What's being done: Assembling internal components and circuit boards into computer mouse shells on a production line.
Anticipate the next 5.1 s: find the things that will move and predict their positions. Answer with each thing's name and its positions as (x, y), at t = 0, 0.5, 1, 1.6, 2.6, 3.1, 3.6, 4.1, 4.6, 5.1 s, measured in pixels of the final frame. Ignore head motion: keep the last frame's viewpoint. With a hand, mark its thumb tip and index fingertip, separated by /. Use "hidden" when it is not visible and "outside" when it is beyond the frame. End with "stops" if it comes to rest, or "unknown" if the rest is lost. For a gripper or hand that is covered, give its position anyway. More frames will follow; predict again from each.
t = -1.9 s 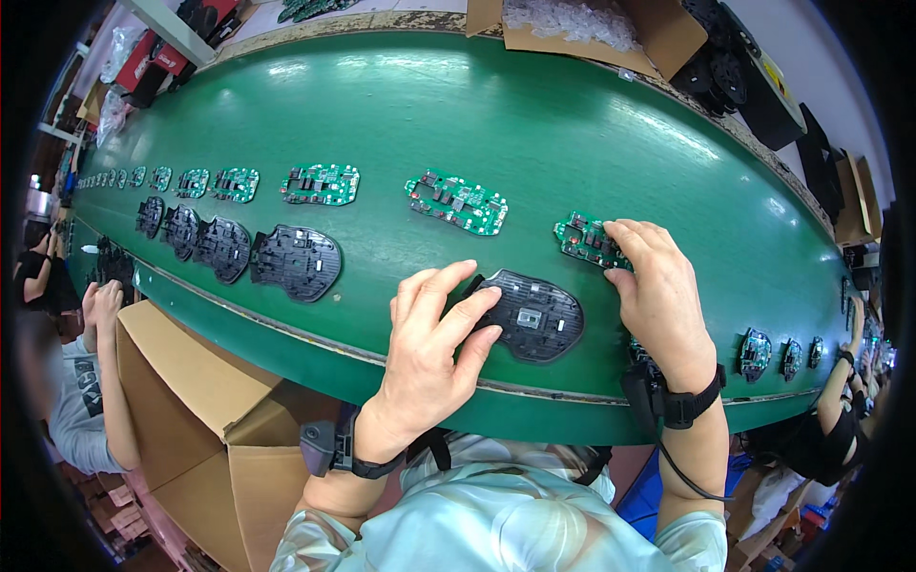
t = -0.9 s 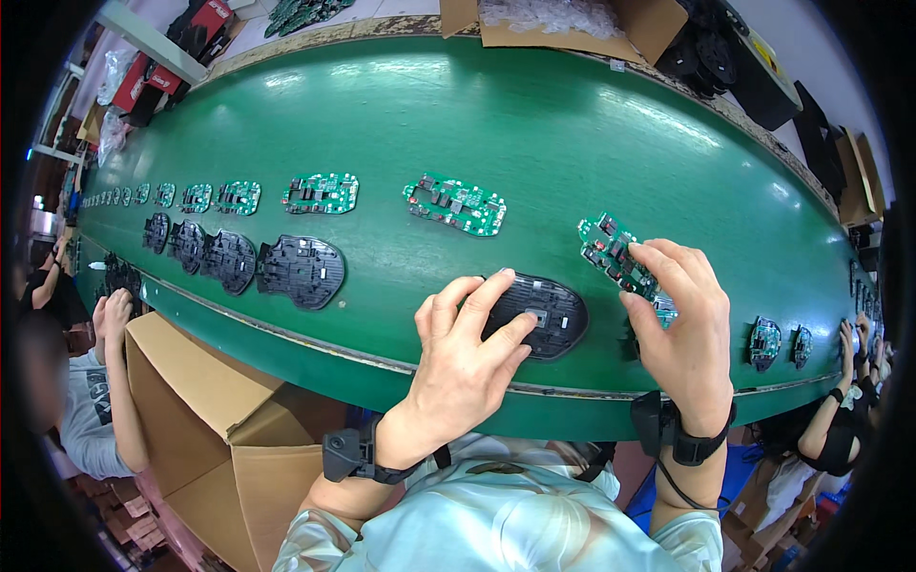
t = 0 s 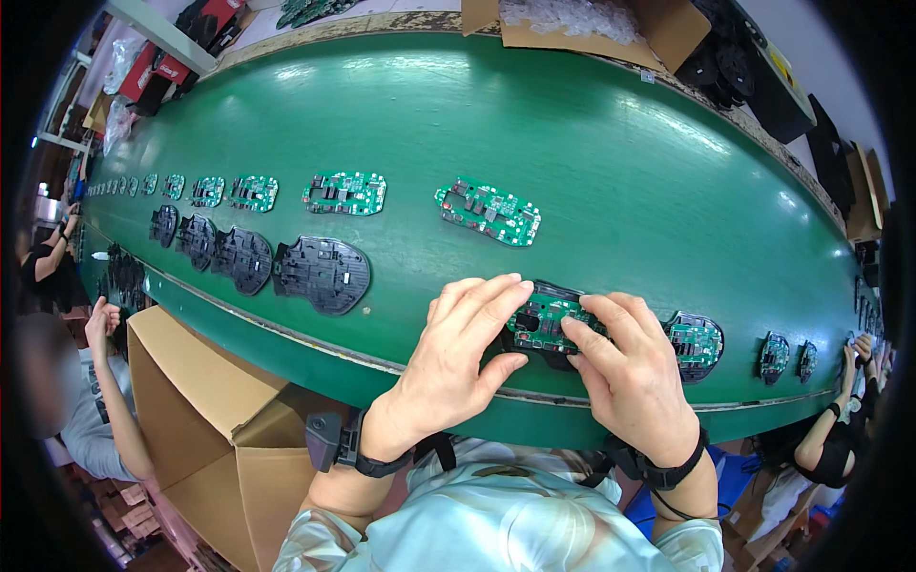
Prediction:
black mouse bottom shell: (552, 325) (548, 326) (541, 324) (537, 322) (533, 318) (529, 313) (530, 311) (607, 355) stops
green circuit board: (552, 322) (549, 324) (541, 326) (535, 321) (530, 316) (528, 312) (531, 306) (606, 350) stops
black mouse bottom shell: (322, 273) (322, 273) (322, 273) (322, 273) (322, 273) (322, 273) (322, 273) (322, 273) (321, 280) (331, 297)
left hand: (514, 360)/(527, 283) (514, 352)/(532, 277) (506, 340)/(532, 281) (527, 328)/(538, 283) (528, 327)/(540, 284) (528, 328)/(538, 288) (521, 332)/(528, 292) (481, 324)/(486, 263) (292, 311)/(278, 283) (280, 315)/(265, 278)
right hand: (580, 360)/(573, 321) (575, 353)/(569, 315) (558, 346)/(565, 308) (565, 343)/(570, 307) (566, 338)/(571, 306) (564, 339)/(566, 310) (558, 347)/(563, 322) (654, 123)/(658, 115) (567, 26)/(572, 17) outside

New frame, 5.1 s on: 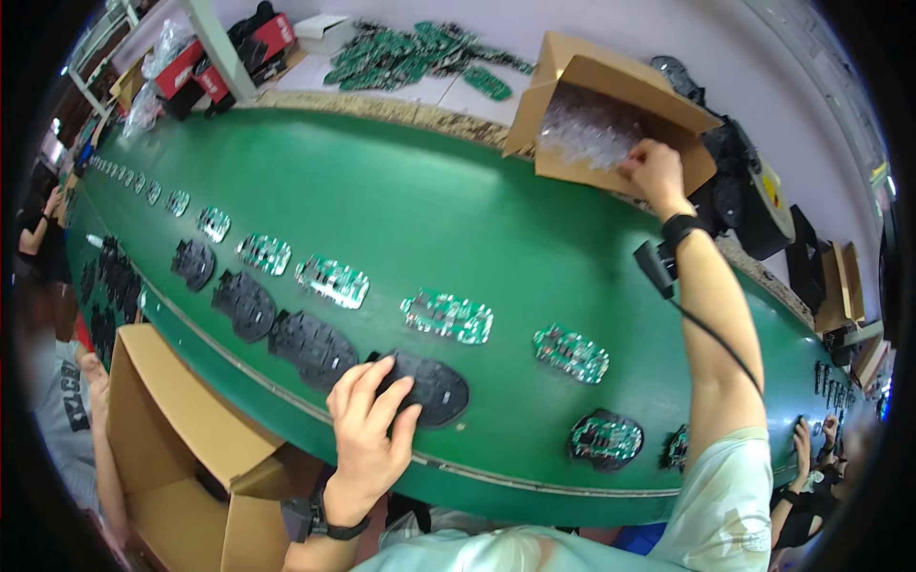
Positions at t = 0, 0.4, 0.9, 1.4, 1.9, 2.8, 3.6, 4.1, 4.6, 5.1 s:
black mouse bottom shell: (418, 388) (428, 399) (454, 416) (443, 404) (448, 400) (434, 404) (424, 394) (452, 373) (502, 377) (524, 378)
green circuit board: (571, 353) (571, 353) (571, 353) (571, 353) (571, 353) (510, 352) (407, 392) (439, 365) (502, 368) (533, 372)
small clear plastic lens: hidden (567, 248) (450, 431) (431, 410) (439, 406) (415, 408) hidden hidden hidden hidden
left hand: (408, 410)/(405, 383) (407, 422)/(404, 394) (414, 430)/(418, 409) (403, 413)/(405, 392) (411, 410)/(413, 389) (389, 430)/(385, 381) (383, 416)/(379, 363) (415, 386)/(420, 340) (478, 388)/(488, 348) (512, 388)/(525, 361)
right hand: (619, 164)/(629, 154) (571, 256)/(568, 243) (456, 438)/(456, 431) (435, 416)/(435, 411) (446, 412)/(447, 406) (504, 376)/(503, 343) (415, 417)/(403, 389) (444, 389)/(440, 361) (506, 386)/(505, 364) (539, 392)/(541, 368)

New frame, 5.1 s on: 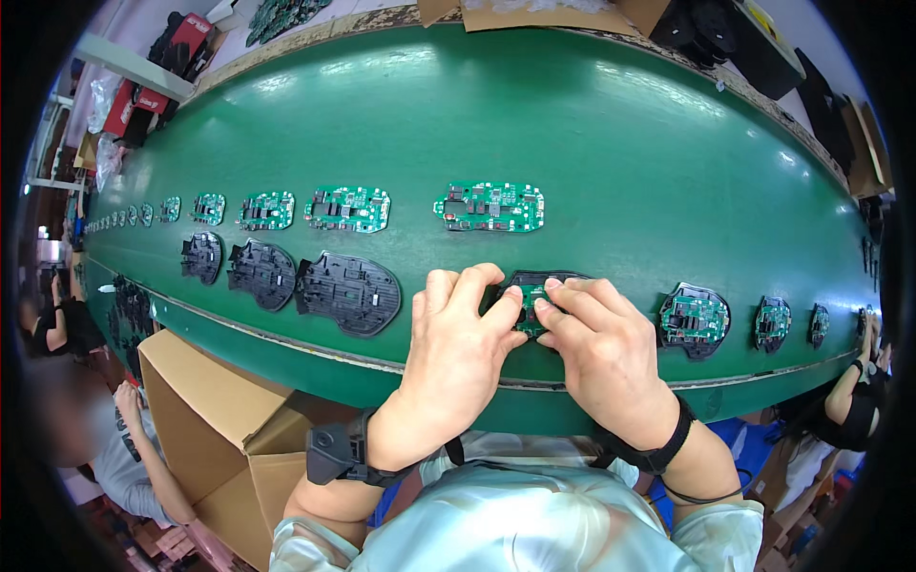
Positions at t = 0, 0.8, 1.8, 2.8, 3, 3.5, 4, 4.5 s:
black mouse bottom shell: (537, 307) (628, 394) (706, 334) (670, 337) (664, 327) (649, 306) (662, 288) (648, 285)
green circuit board: (534, 309) (629, 394) (710, 329) (672, 332) (667, 321) (652, 302) (665, 283) (650, 281)
left hand: (509, 336)/(516, 295) (605, 418)/(625, 394) (690, 363)/(706, 338) (649, 368)/(670, 342) (644, 356)/(664, 331) (630, 336)/(648, 312) (647, 313)/(668, 298) (633, 315)/(654, 296)
right hand: (548, 337)/(544, 303) (634, 412)/(634, 391) (718, 333)/(723, 310) (683, 334)/(679, 317) (679, 325)/(676, 307) (669, 307)/(667, 290) (677, 293)/(678, 277) (663, 291)/(663, 274)

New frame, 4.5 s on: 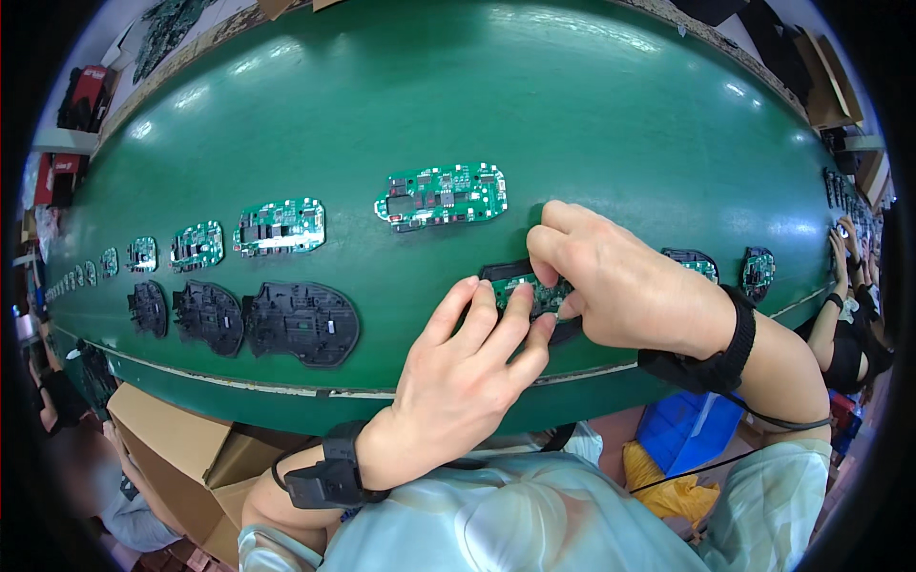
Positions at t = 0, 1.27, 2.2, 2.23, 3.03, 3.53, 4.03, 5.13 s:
black mouse bottom shell: (530, 300) (635, 378) (595, 413) (594, 410) (614, 382) (652, 368) (782, 489) hidden
green circuit board: (532, 293) (638, 367) (602, 408) (601, 405) (619, 372) (658, 356) (789, 478) hidden
left hand: (506, 356)/(543, 318) (595, 433)/(637, 395) (550, 466)/(594, 430) (551, 462)/(593, 426) (570, 431)/(610, 399) (602, 427)/(651, 388) (719, 532)/(783, 498) unknown
right hand: (566, 303)/(556, 278) (661, 372)/(668, 333) (591, 372)/(623, 339) (589, 367)/(624, 335) (648, 390)/(646, 330) (677, 367)/(677, 301) (769, 515)/(812, 463) unknown

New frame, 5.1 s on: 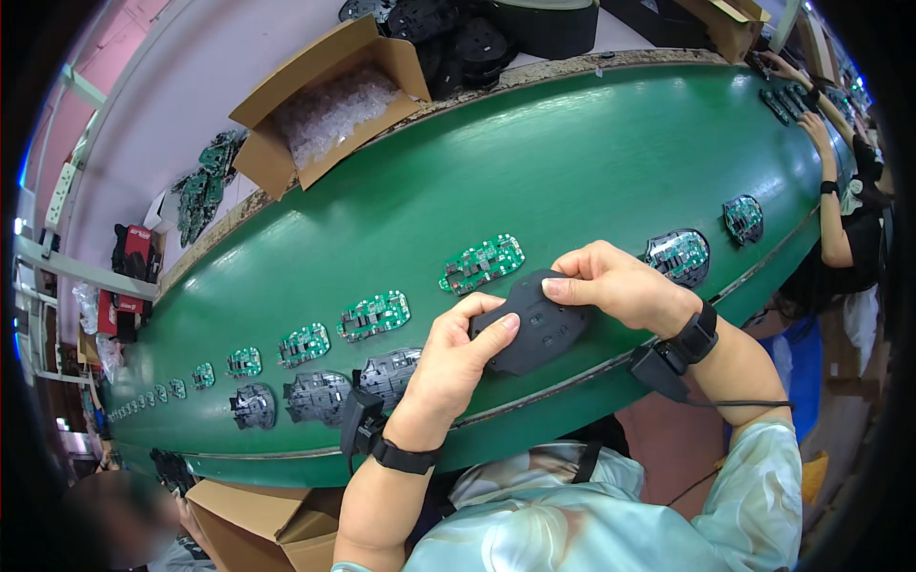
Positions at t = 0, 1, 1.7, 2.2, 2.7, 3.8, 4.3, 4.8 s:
black mouse bottom shell: (530, 323) (516, 331) (521, 338) (563, 331) (549, 342) (570, 294) (579, 302) (553, 319)
green circuit board: hidden hidden hidden hidden (548, 330) (571, 290) (576, 298) (548, 318)
black mouse bottom shell: (389, 378) (389, 378) (389, 378) (389, 378) (389, 378) (389, 378) (389, 378) (552, 327)
left hand: (514, 316)/(514, 305) (517, 325)/(514, 316) (524, 333)/(519, 321) (557, 329)/(549, 317) (539, 359)/(549, 338) (561, 337)/(571, 315) (589, 339)/(593, 319) (534, 359)/(527, 335)
right hand: (539, 281)/(534, 300) (544, 344)/(531, 312) (546, 352)/(541, 320) (578, 343)/(566, 312) (586, 353)/(569, 322) (598, 307)/(593, 295) (617, 311)/(610, 299) (459, 153)/(454, 139)

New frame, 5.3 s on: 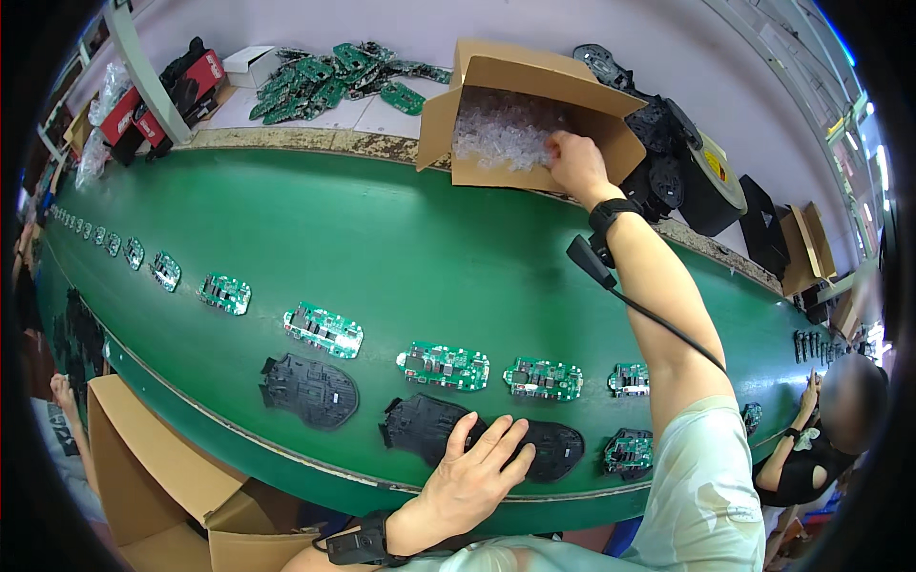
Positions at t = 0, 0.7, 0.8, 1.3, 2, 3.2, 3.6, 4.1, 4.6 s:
black mouse bottom shell: (537, 449) (550, 460) (552, 463) (556, 454) (566, 454) (545, 462) (563, 446) (578, 430) (590, 422)
green circuit board: (630, 379) (630, 379) (630, 379) (630, 379) (630, 379) (540, 433) (542, 432) (544, 427) (544, 424)
left hand: (513, 478)/(526, 447) (507, 467)/(519, 429) (506, 466)/(519, 429) (506, 466)/(517, 427) (501, 465)/(517, 425) (502, 465)/(525, 408) (503, 462)/(527, 409) (503, 462)/(519, 423) (510, 446)/(521, 410)
right hand: (550, 156)/(544, 146) (566, 439)/(568, 431) (553, 444)/(557, 437) (548, 441)/(556, 432) (639, 379)/(639, 338) (548, 457)/(551, 429) (542, 456)/(547, 427) (539, 452)/(544, 424) (539, 449)/(542, 421)

